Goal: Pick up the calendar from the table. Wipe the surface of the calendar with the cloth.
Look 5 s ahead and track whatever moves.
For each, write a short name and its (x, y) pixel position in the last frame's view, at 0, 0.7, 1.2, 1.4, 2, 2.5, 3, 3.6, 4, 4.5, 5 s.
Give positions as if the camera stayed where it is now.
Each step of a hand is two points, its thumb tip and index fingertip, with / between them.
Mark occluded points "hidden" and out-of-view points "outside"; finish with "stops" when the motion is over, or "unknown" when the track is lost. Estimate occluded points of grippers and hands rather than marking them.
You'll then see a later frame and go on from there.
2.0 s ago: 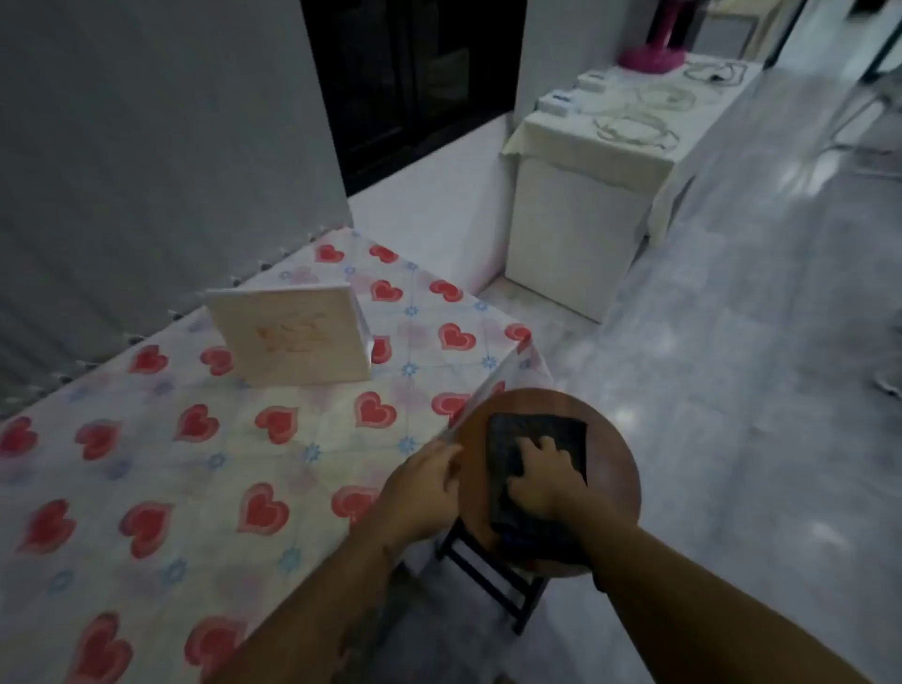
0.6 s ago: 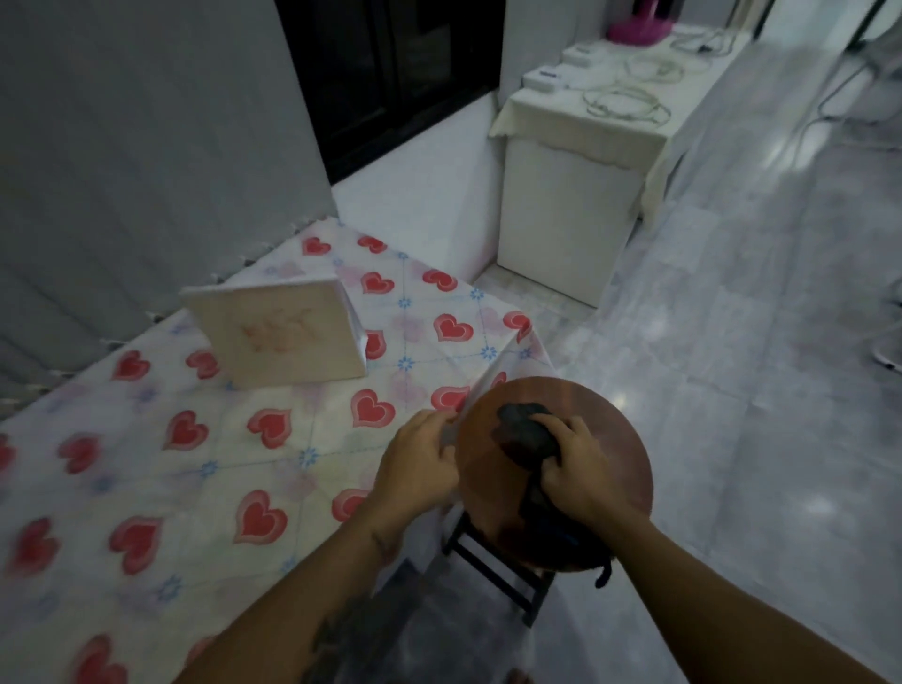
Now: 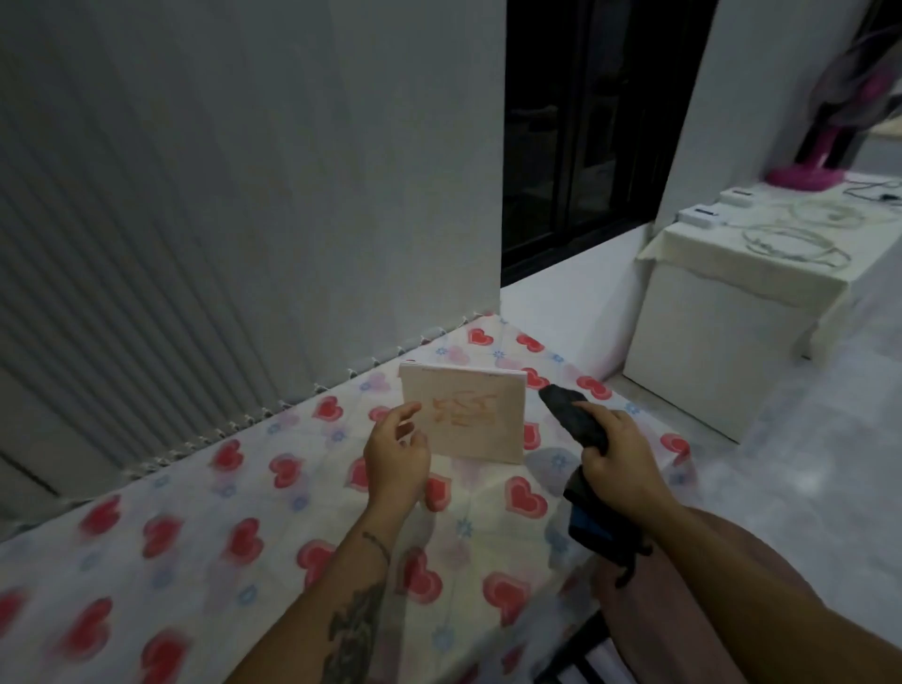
dark gray cloth: (592, 472) (537, 430) (524, 399) (530, 389) (611, 394) (525, 396) (326, 467) (205, 503) (238, 539) (268, 484) (285, 492)
cream spiral desk calendar: (467, 412) (458, 399) (463, 395) (474, 398) (527, 410) (451, 424) (261, 495) (177, 499) (183, 489) (189, 503) (198, 528)
left hand: (417, 430)/(420, 404) (418, 383)/(429, 372) (434, 359)/(426, 333) (441, 360)/(437, 326) (477, 375)/(443, 323) (391, 385)/(369, 331) (190, 436)/(175, 383) (88, 445)/(56, 400) (76, 446)/(35, 405) (92, 436)/(69, 387) (107, 456)/(86, 408)
right hand: (589, 451)/(577, 407) (541, 415)/(539, 376) (523, 393)/(522, 354) (527, 386)/(519, 339) (593, 377)/(572, 348) (503, 385)/(487, 342) (299, 458)/(280, 395) (167, 491)/(151, 428) (203, 525)/(179, 469) (229, 432)/(211, 387) (251, 436)/(234, 388)

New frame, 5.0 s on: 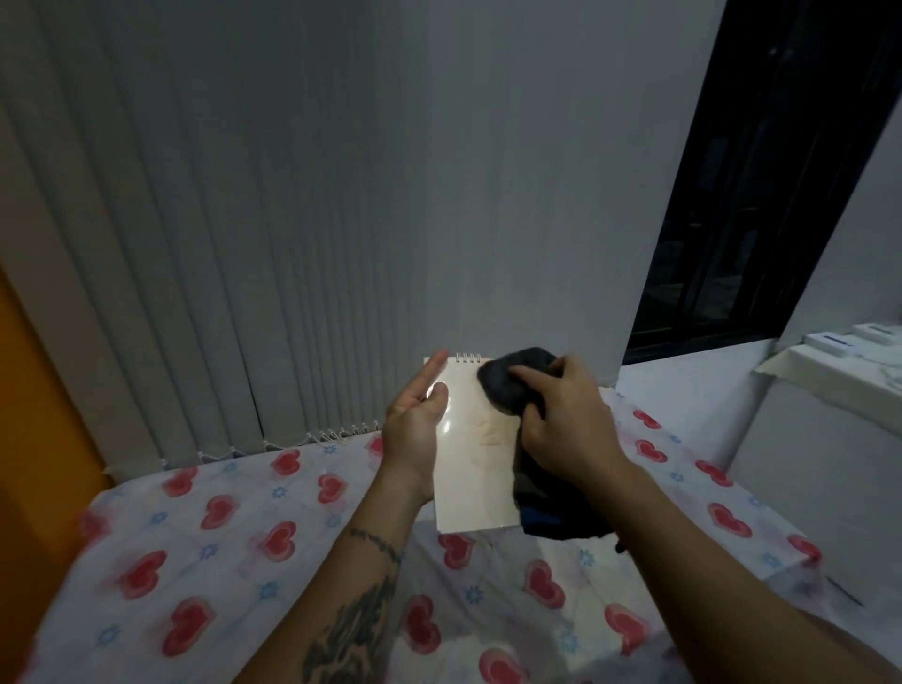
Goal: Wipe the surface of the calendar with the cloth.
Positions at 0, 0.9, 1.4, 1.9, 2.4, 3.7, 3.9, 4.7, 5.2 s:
dark gray cloth: (536, 443) (528, 445) (510, 486) (514, 476) (526, 445) (510, 497) (525, 449) (549, 457) (511, 488)
cream spiral desk calendar: (500, 441) (510, 438) (508, 415) (503, 425) (512, 447) (511, 435) (511, 439) (514, 445) (516, 436)
left hand: (442, 386)/(450, 352) (447, 381)/(450, 346) (427, 365)/(434, 332) (424, 381)/(427, 348) (446, 390)/(452, 358) (437, 381)/(444, 351) (444, 390)/(456, 360) (448, 390)/(458, 361) (438, 386)/(445, 356)
right hand: (524, 399)/(513, 366) (514, 405)/(496, 375) (487, 456)/(465, 422) (495, 441)/(477, 414) (509, 403)/(497, 373) (490, 463)/(471, 436) (515, 409)/(500, 379) (536, 408)/(532, 379) (488, 467)/(467, 432)

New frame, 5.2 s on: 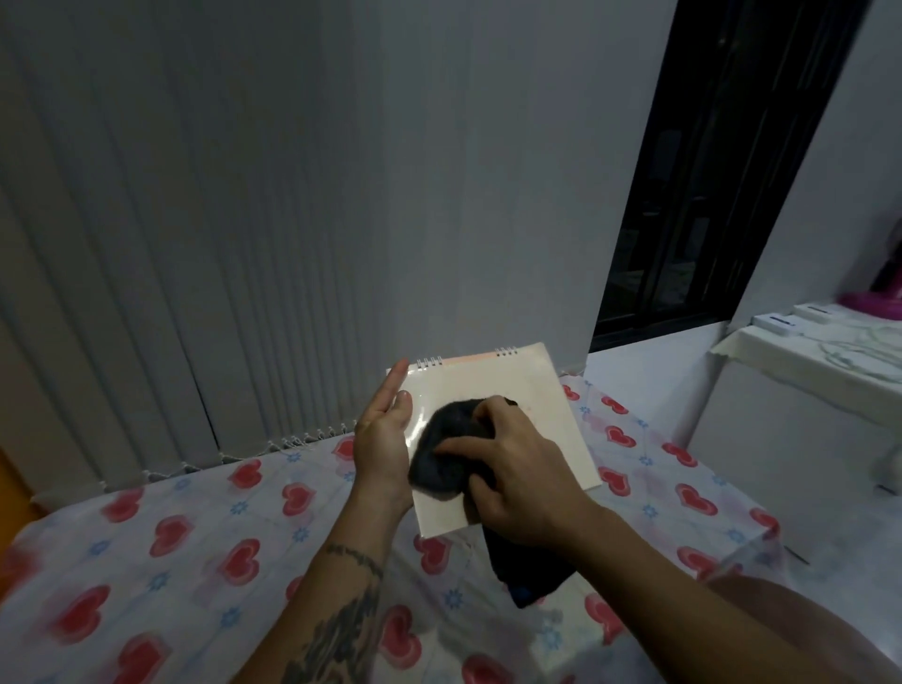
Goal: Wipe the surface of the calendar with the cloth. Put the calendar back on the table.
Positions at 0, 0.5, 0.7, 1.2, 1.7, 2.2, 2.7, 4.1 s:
dark gray cloth: (490, 494) (537, 482) (528, 502) (536, 449) (510, 494) (565, 488) (547, 518) (603, 622)
cream spiral desk calendar: (493, 437) (474, 438) (474, 432) (479, 446) (506, 447) (500, 458) (490, 486) (503, 592)
left hand: (408, 388)/(414, 356) (396, 391)/(400, 360) (395, 390)/(398, 358) (403, 395)/(410, 364) (420, 399)/(426, 368) (424, 403)/(431, 373) (413, 438)/(422, 409) (469, 533)/(479, 522)
right hand: (466, 473)/(441, 436) (527, 442)/(515, 407) (504, 472)/(492, 436) (527, 398)/(516, 368) (486, 452)/(474, 416) (555, 432)/(549, 401) (527, 470)/(517, 440) (588, 589)/(591, 557)

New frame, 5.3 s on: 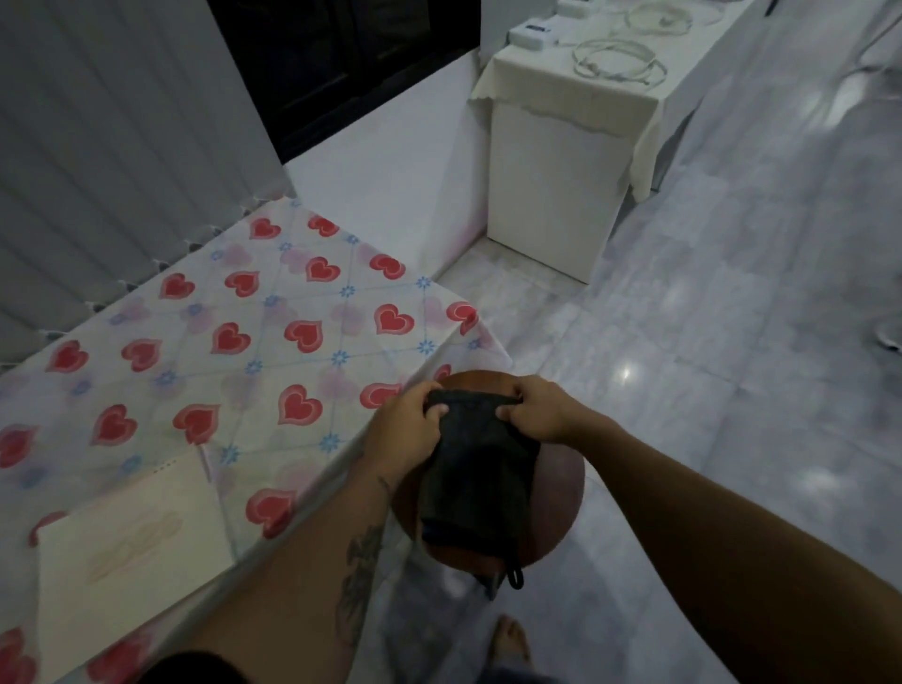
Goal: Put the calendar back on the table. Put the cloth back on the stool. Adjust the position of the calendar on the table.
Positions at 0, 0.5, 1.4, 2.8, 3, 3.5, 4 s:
dark gray cloth: (479, 472) (451, 464) outside outside outside hidden hidden
cream spiral desk calendar: (134, 553) (134, 553) (104, 567) outside outside outside outside
left hand: (442, 402)/(445, 392) (359, 414)/(378, 404) (37, 569)/(48, 533) outside outside outside outside
right hand: (496, 408)/(495, 408) (476, 408)/(471, 389) (162, 484)/(177, 452) outside outside outside outside

